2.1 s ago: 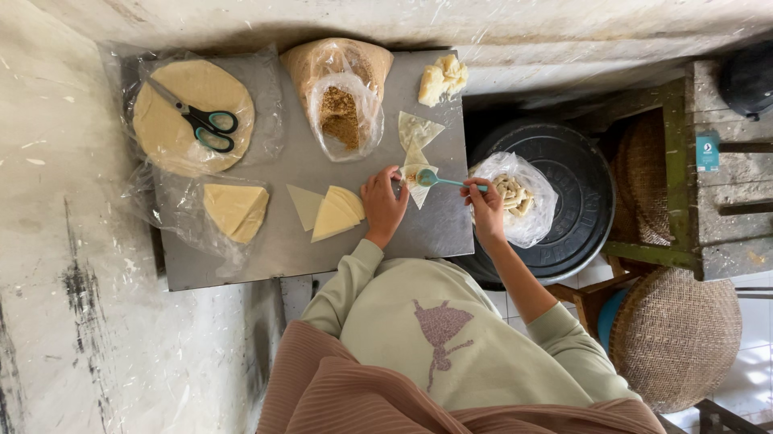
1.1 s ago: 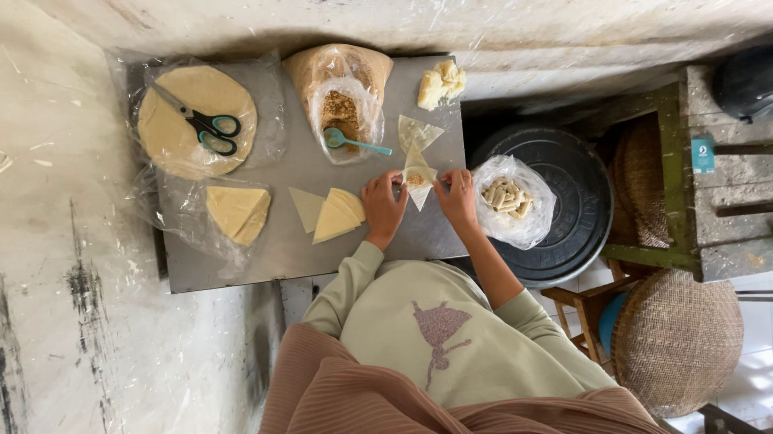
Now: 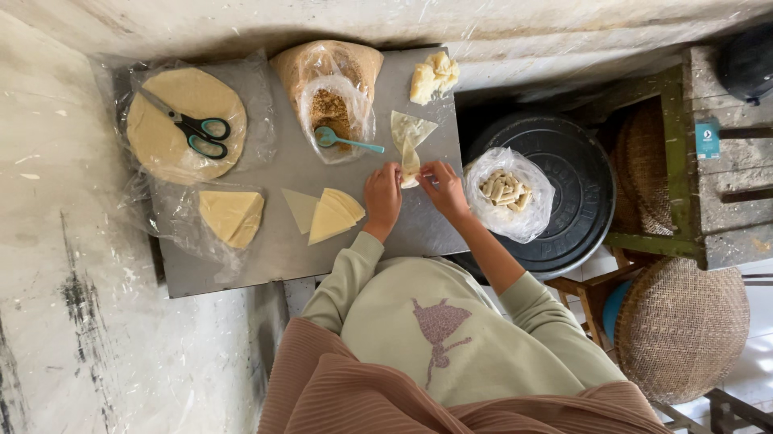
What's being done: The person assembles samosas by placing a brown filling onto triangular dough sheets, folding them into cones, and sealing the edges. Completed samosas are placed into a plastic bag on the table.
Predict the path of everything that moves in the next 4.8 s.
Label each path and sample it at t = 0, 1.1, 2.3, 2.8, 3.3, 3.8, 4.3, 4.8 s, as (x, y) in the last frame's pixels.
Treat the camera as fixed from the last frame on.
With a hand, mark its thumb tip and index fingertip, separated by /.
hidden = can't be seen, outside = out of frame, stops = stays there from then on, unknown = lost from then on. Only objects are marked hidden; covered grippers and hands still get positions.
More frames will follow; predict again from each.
triangular dough wrapper: (409, 174) (410, 173) (407, 163) (404, 151) (406, 148) (455, 169) (500, 188) hidden
left hand: (399, 172)/(399, 169) (405, 189)/(403, 172) (402, 160)/(397, 160) (400, 172)/(396, 154) (407, 172)/(401, 150) (408, 175)/(402, 157) (333, 205)/(316, 193) (338, 219)/(342, 211)
right hand: (418, 177)/(423, 169) (421, 183)/(420, 173) (413, 163)/(415, 155) (419, 150)/(406, 119) (427, 158)/(411, 143) (438, 131)/(442, 119) (498, 188)/(497, 180) (364, 210)/(352, 195)

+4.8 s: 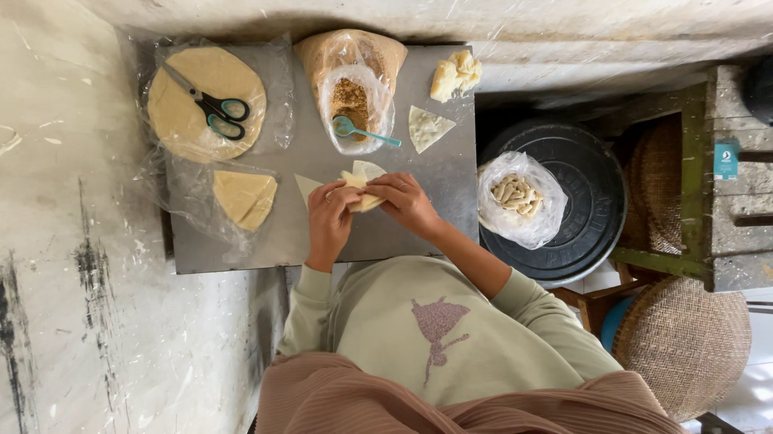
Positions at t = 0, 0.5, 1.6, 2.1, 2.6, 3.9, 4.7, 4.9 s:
stack of triangular dough sheets: (359, 195) (349, 221) (348, 214) stops
triangular dough wrapper: (367, 172) (357, 186) (419, 170) stops
small triangular dough piece: hidden hidden (392, 196) (413, 202) (348, 171) stops
left hand: (351, 209)/(357, 201) (326, 196)/(319, 189) (387, 193)/(386, 185) (412, 190)/(412, 187) (361, 173)/(350, 156) (406, 181)/(399, 173) stops
right hand: (377, 203)/(367, 187) (375, 189)/(377, 176) (434, 174)/(432, 161) (423, 188)/(419, 184) (438, 175)/(440, 170) (462, 128)/(448, 95) (450, 147)/(436, 129) (445, 169)/(423, 152)

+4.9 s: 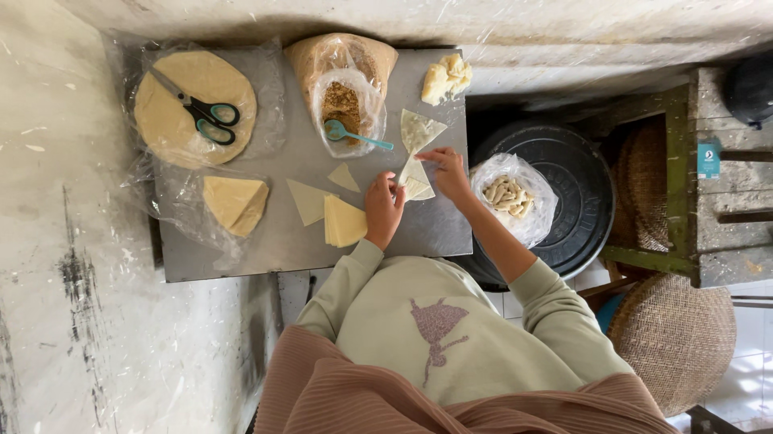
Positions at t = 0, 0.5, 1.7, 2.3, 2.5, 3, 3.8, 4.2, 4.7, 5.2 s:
teal plastic spoon: (355, 136) (355, 136) (354, 140) (349, 136) (350, 136) (361, 139) (437, 192) (442, 191) (356, 139) (356, 139)
triangular dough wrapper: (415, 180) (412, 181) (408, 196) (421, 177) (423, 179) (429, 190) (418, 181) stops
right hand: (441, 172)/(418, 156) (440, 173)/(421, 156) (376, 147)/(382, 129) (359, 142)/(364, 139) (366, 140)/(367, 138) (381, 150)/(383, 147) (466, 208)/(462, 202) (470, 207)/(468, 202) (389, 151)/(388, 132) (429, 196)/(437, 190)

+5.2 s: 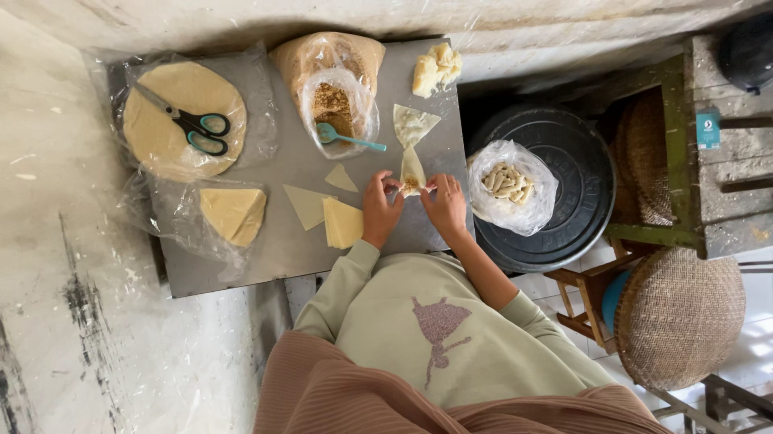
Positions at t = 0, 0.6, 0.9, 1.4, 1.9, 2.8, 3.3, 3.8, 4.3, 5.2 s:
triangular dough wrapper: (412, 176) (411, 174) (409, 169) (409, 169) (410, 171) (405, 178) (404, 171) (404, 153) (510, 183) hidden
left hand: (401, 193)/(391, 173) (400, 189)/(401, 183) (402, 175)/(398, 172) (394, 185)/(407, 176) (401, 186)/(399, 183) (402, 184)/(397, 182) (395, 179)/(385, 169) (363, 232)/(351, 212) (355, 227)/(351, 224) (351, 227)/(348, 226)
right hand: (423, 192)/(431, 185) (418, 202)/(416, 183) (416, 182)/(418, 173) (415, 183)/(413, 173) (413, 188)/(413, 180) (412, 183)/(413, 178) (420, 188)/(409, 162) (417, 165)/(407, 149) (508, 185)/(506, 174) (434, 162)/(413, 140)

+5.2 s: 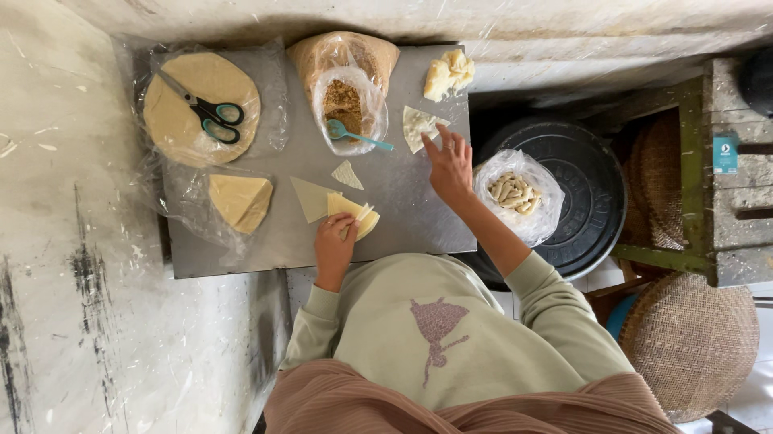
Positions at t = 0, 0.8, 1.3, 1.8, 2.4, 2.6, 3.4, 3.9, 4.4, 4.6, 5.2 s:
small triangular dough piece: (347, 175) (347, 175) (347, 175) (347, 175) (365, 174) (399, 174) (413, 177) (412, 178) (414, 177) (419, 174) (419, 173)
triangular dough wrapper: hidden (367, 197) (415, 159) stops
left hand: (355, 223)/(353, 221) (321, 210)/(322, 210) (337, 214)/(337, 214) (336, 210)/(326, 203) (366, 178)/(358, 177) (398, 177)/(386, 169) (404, 174)/(393, 167) (406, 175)/(394, 167) (409, 175)/(399, 168) stops
right hand: (441, 163)/(421, 140) (376, 201)/(379, 184) (422, 167)/(435, 153) (432, 173)/(442, 161) (429, 178)/(444, 161) (416, 182)/(413, 173) (421, 167)/(421, 163) (419, 170)/(422, 160) (420, 171)/(424, 157) (433, 156)/(435, 141) (459, 126)/(443, 95)

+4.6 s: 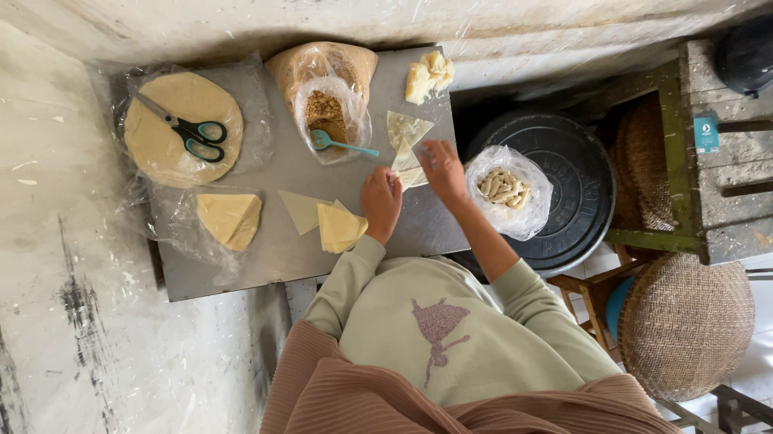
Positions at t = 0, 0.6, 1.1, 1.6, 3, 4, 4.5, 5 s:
right hand: (423, 159)/(424, 144) (447, 127)/(430, 98) (448, 120)/(435, 90) (454, 107)/(432, 73) (437, 157)/(417, 140) (433, 164)/(400, 148) (438, 164)/(406, 146) (400, 151)/(400, 143)

